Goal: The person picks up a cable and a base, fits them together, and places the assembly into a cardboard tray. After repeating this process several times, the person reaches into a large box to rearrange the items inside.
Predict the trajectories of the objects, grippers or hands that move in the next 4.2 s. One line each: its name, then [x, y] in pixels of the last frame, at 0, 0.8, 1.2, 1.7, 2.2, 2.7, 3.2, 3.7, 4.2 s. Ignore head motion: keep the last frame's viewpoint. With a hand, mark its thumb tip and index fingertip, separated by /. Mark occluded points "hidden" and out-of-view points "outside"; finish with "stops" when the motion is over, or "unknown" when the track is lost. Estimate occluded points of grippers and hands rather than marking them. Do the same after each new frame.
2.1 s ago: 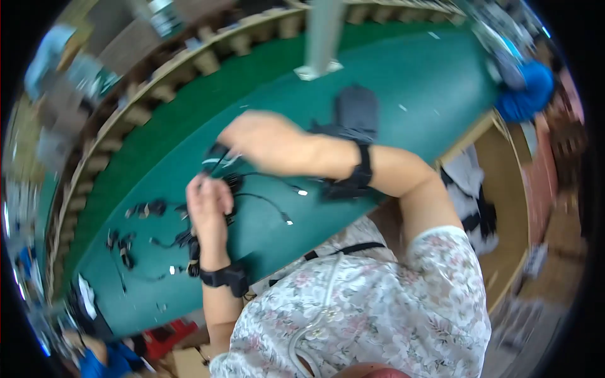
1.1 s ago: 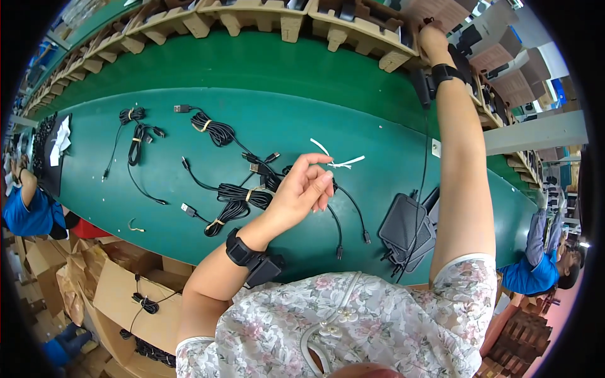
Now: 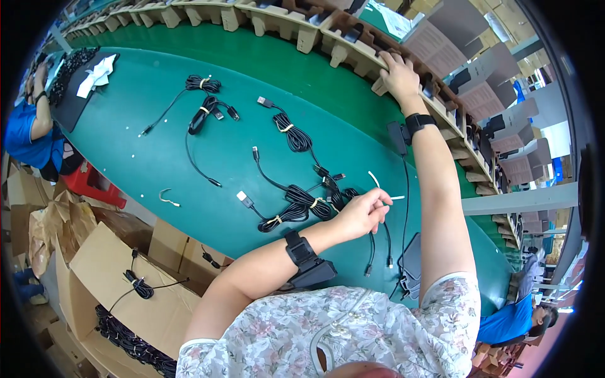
coiled black USB cable: [292, 132] [292, 132] [292, 132] [292, 132] [292, 132] [292, 132] [292, 132] [292, 132] [294, 115]
flat black square base: [429, 253] [429, 253] [429, 253] [429, 253] [429, 253] [412, 251] [467, 119] hidden hidden
molded cardboard tray: [357, 47] [367, 59] [376, 68] [399, 90] stops
molded cardboard tray: [282, 21] [294, 21] [301, 24] [317, 41] stops
left hand: [381, 209]/[388, 203] [258, 27]/[260, 11] [252, 24]/[252, 18] [235, 37]/[246, 20] [381, 235]/[410, 205] [363, 234]/[383, 203] [332, 200]/[334, 182] [329, 180]/[329, 163] [322, 157]/[326, 149]
right hand: [383, 70]/[384, 55] [395, 97]/[390, 75] [393, 98]/[391, 78] [412, 143]/[418, 126] [410, 263]/[432, 234] [397, 239]/[400, 221] [471, 118]/[469, 121] [393, 115]/[397, 110] [281, 103]/[296, 97]

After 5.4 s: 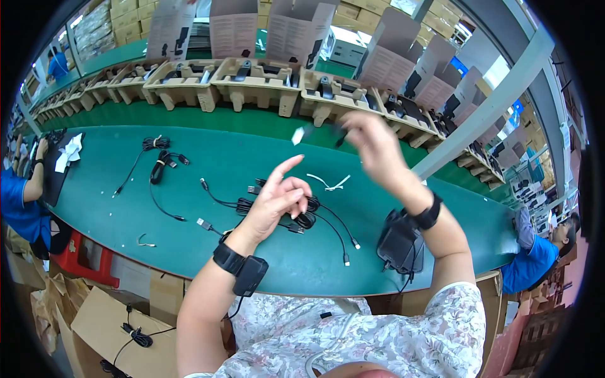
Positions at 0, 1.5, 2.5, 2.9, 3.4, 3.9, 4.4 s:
flat black square base: [397, 246] [397, 246] [381, 223] [364, 171] [367, 167] [398, 101] hidden
left hand: [301, 190]/[304, 163] [295, 194]/[299, 182] [289, 212]/[283, 183] [295, 208]/[287, 179] [288, 200]/[281, 184] [291, 196]/[283, 179] [274, 173]/[262, 154]
right hand: [352, 136]/[350, 123] [391, 101]/[390, 98] [380, 242]/[375, 212] [384, 176]/[392, 150] [372, 159]/[364, 141] [398, 98]/[404, 101] [304, 191]/[309, 180]

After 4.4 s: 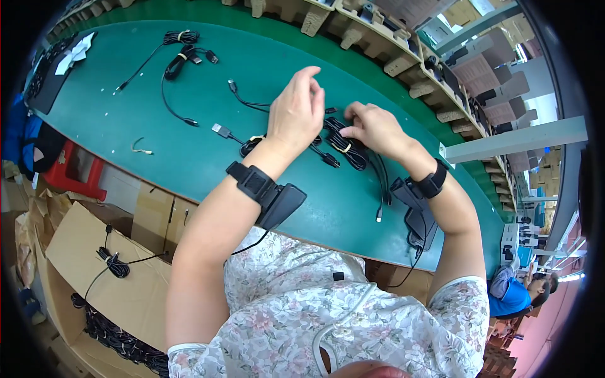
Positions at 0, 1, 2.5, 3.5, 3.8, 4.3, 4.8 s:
coiled black USB cable: [352, 134] [396, 105] hidden hidden hidden hidden hidden
coiled black USB cable: hidden hidden [195, 173] [184, 197] [137, 188] [342, 100] [451, 111]
coiled black USB cable: hidden hidden [207, 244] hidden hidden [303, 129] [373, 120]
left hand: [324, 98]/[315, 72] [351, 127]/[357, 122] [204, 244]/[205, 247] [186, 199]/[185, 204] [138, 183]/[136, 191] [344, 132]/[323, 113] [403, 136]/[398, 134]
right hand: [347, 129]/[354, 119] [401, 112]/[401, 95] [456, 49]/[460, 53] [478, 91]/[479, 89] [466, 91]/[466, 88] [418, 120]/[398, 95] [451, 108]/[439, 104]

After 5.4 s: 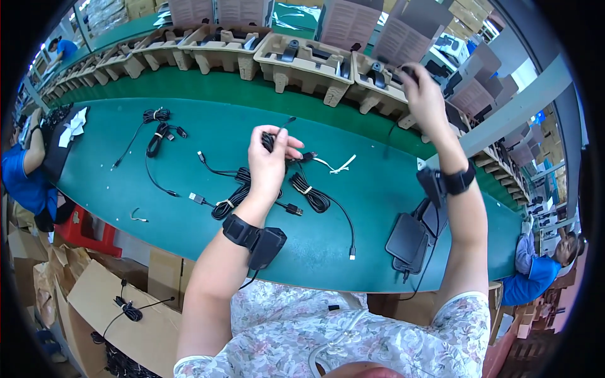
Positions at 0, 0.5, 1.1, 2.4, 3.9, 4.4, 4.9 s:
coiled black USB cable: [407, 75] [321, 157] [350, 194] [326, 148] [343, 161] [413, 92] [427, 97]
coiled black USB cable: [269, 143] [261, 167] stops
flat black square base: [434, 215] [434, 215] [435, 211] [418, 90] hidden hidden hidden
left hand: [286, 131]/[284, 135] [316, 168]/[318, 130] [336, 203]/[358, 185] [321, 154]/[314, 149] [348, 172]/[353, 166] [337, 170]/[328, 158] [329, 180]/[327, 164]
right hand: [398, 78]/[397, 69] [318, 161]/[315, 143] [445, 216]/[429, 198] [381, 94]/[379, 81] [358, 169]/[346, 152] [416, 99]/[414, 85] [428, 93]/[431, 92]

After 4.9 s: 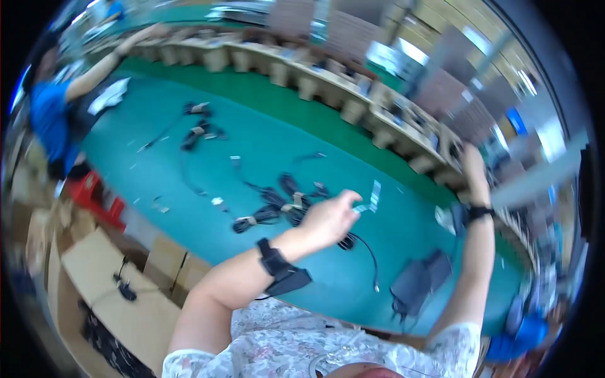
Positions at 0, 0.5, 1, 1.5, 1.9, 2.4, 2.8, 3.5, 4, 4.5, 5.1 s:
coiled black USB cable: [291, 189] [291, 189] [291, 189] [291, 189] [291, 189] [291, 189] [291, 189] [291, 189] [351, 190] [416, 191] [394, 172]
flat black square base: [411, 284] [411, 284] [411, 284] [411, 284] [411, 284] [409, 272] [399, 226] [466, 138] hidden hidden hidden
left hand: [354, 215]/[355, 200] [360, 214]/[359, 202] [359, 217]/[360, 206] [354, 217]/[358, 211] [347, 236]/[356, 211] [336, 243]/[350, 220] [340, 236]/[350, 220] [332, 227]/[346, 199] [319, 186]/[315, 173] [374, 175]/[360, 148] [377, 190]/[375, 193]
right hand: [460, 147]/[462, 147] [453, 134]/[457, 134] [460, 141]/[462, 137] [466, 158]/[469, 152] [421, 295]/[422, 258] [415, 290]/[403, 262] [397, 249]/[403, 213] [472, 135]/[472, 140] [381, 179]/[388, 170] [408, 178]/[412, 158] [389, 167]/[390, 154]

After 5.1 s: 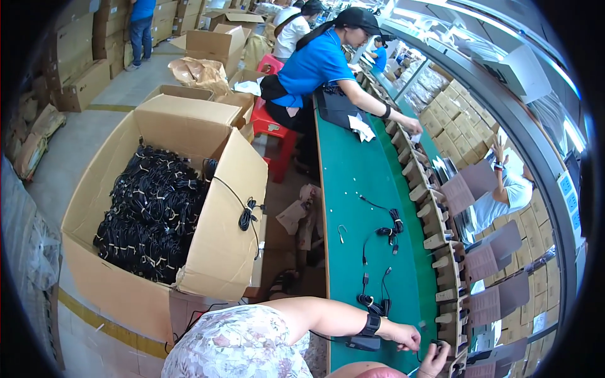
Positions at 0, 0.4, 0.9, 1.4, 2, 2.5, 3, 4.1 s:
coiled black USB cable: [439, 349] [412, 366] [469, 368] [458, 377] [466, 370] hidden hidden hidden
flat black square base: outside outside outside outside outside outside outside [466, 355]
white twist ties: [406, 356] [406, 356] [406, 356] [406, 356] [406, 356] [406, 356] [412, 371] [435, 367]
left hand: [417, 352]/[412, 354] [406, 355]/[407, 351] [399, 350]/[407, 346] [392, 349]/[400, 348] [393, 348]/[399, 348] [393, 357]/[403, 358] [379, 359]/[391, 356] [382, 359]/[393, 354]
right hand: [437, 346]/[443, 341] [404, 366]/[411, 362] [463, 370]/[466, 370] [463, 377]/[464, 377] [462, 369]/[461, 372] outside/[461, 374] outside [477, 350]/[480, 346]

